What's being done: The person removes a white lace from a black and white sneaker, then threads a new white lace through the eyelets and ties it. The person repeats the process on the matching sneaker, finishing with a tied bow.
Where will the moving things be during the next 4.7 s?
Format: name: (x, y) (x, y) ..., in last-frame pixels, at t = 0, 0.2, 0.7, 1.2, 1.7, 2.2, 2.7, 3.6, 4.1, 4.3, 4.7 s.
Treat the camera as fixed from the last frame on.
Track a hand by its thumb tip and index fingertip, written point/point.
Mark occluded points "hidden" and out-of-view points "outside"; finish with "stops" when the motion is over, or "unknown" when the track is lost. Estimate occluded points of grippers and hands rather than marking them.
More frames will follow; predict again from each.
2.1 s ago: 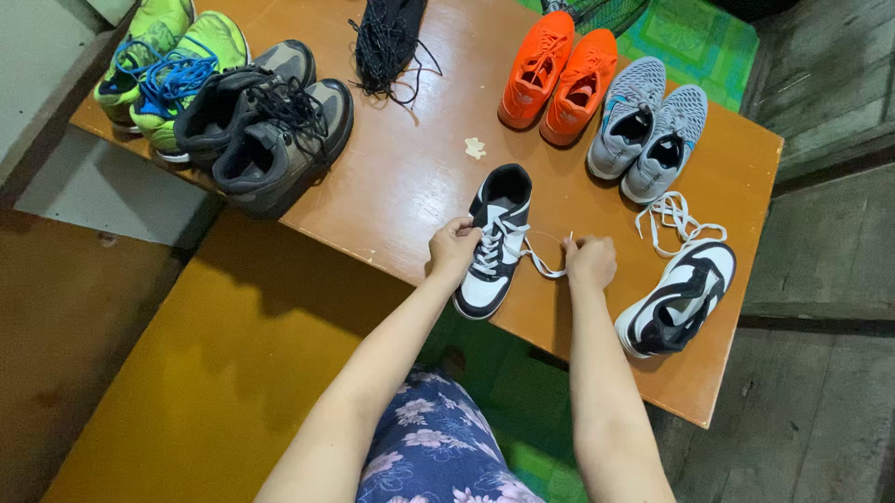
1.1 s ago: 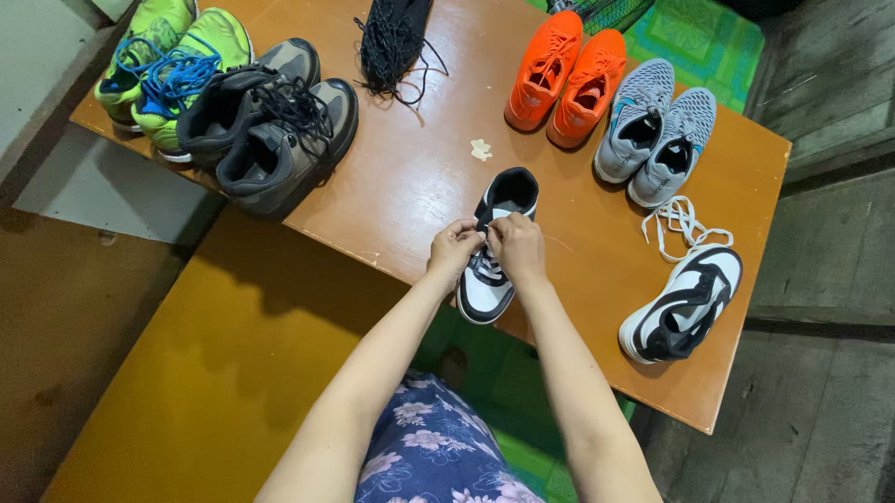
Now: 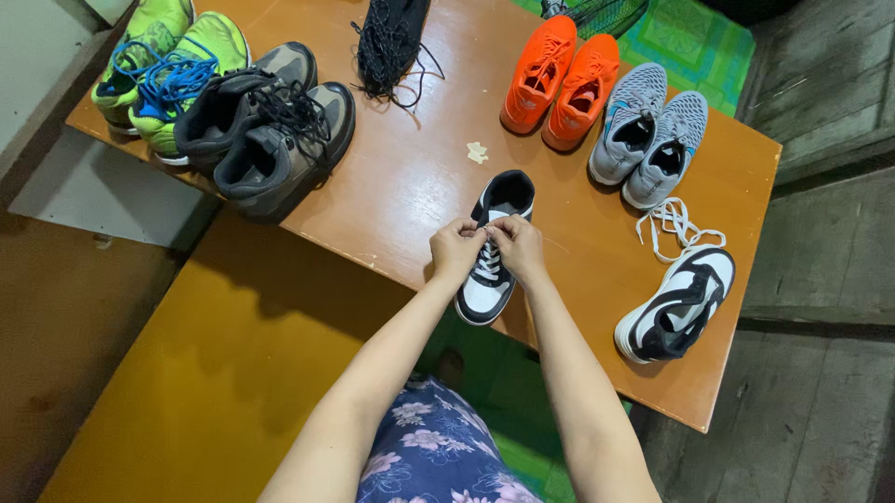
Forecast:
white shoelace: (488, 253) (488, 253) (482, 253) (492, 249) (516, 247) (514, 249) (517, 250) (516, 248) (500, 248) (492, 250) (489, 252)
right hand: (489, 230)/(491, 228) (489, 229)/(490, 226) (486, 228)/(492, 233) (511, 229)/(511, 227) (546, 248)/(547, 243) (538, 255)/(539, 253) (588, 258)/(584, 251) (561, 255)/(561, 254) (517, 237)/(517, 234) (497, 235)/(499, 231) (487, 231)/(489, 228)

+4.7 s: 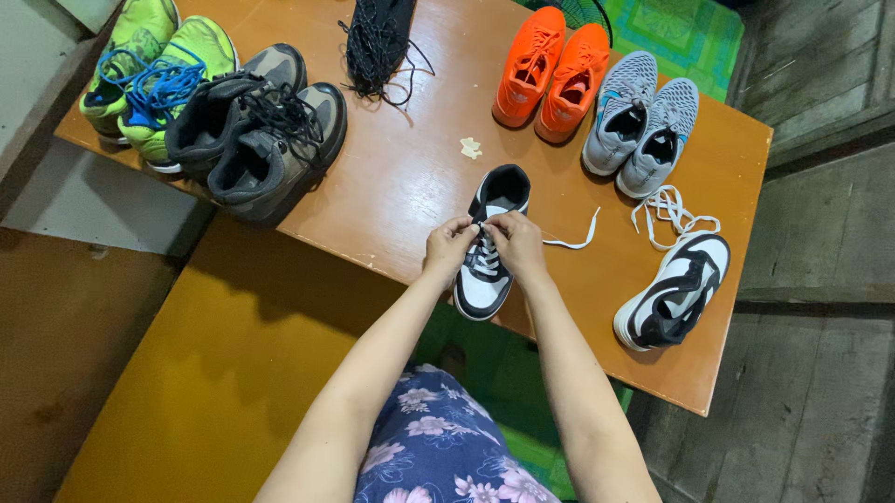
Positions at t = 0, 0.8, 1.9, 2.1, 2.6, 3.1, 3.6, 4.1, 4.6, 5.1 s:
right hand: (487, 226)/(489, 223) (500, 218)/(498, 216) (506, 215)/(504, 208) (507, 215)/(513, 204) (503, 221)/(499, 218) (490, 225)/(492, 220) (486, 222)/(493, 218) (487, 226)/(488, 219) stops

